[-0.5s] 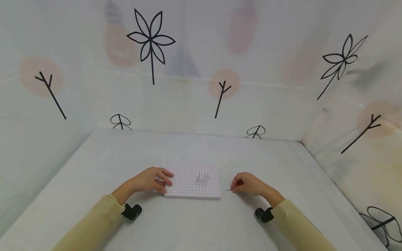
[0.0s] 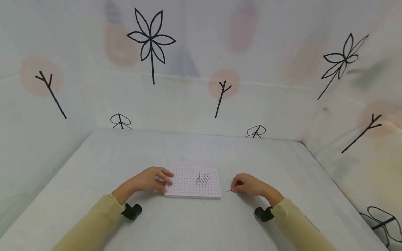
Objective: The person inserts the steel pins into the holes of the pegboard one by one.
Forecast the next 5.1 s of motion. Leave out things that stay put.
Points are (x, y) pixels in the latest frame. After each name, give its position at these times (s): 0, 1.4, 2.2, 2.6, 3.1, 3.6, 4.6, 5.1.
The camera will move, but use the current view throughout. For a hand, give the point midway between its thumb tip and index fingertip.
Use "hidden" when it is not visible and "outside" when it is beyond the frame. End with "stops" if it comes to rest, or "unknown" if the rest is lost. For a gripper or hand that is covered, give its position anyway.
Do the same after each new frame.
thin steel pin: (229, 190) (223, 182) (213, 183) (209, 183) (203, 184) (199, 184) stops
right hand: (238, 191) (230, 180) (221, 181) (217, 181) (211, 183) (206, 184) (205, 184) (213, 184)

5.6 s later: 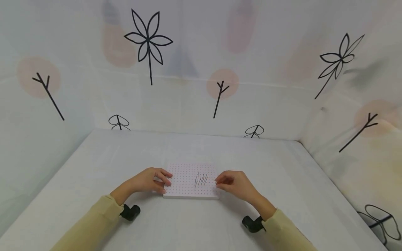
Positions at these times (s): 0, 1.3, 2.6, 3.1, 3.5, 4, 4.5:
thin steel pin: hidden (229, 192) (228, 181) (219, 183) (212, 183) (205, 185) hidden
right hand: (222, 186) (237, 192) (235, 184) (226, 182) (219, 183) (211, 184) unknown

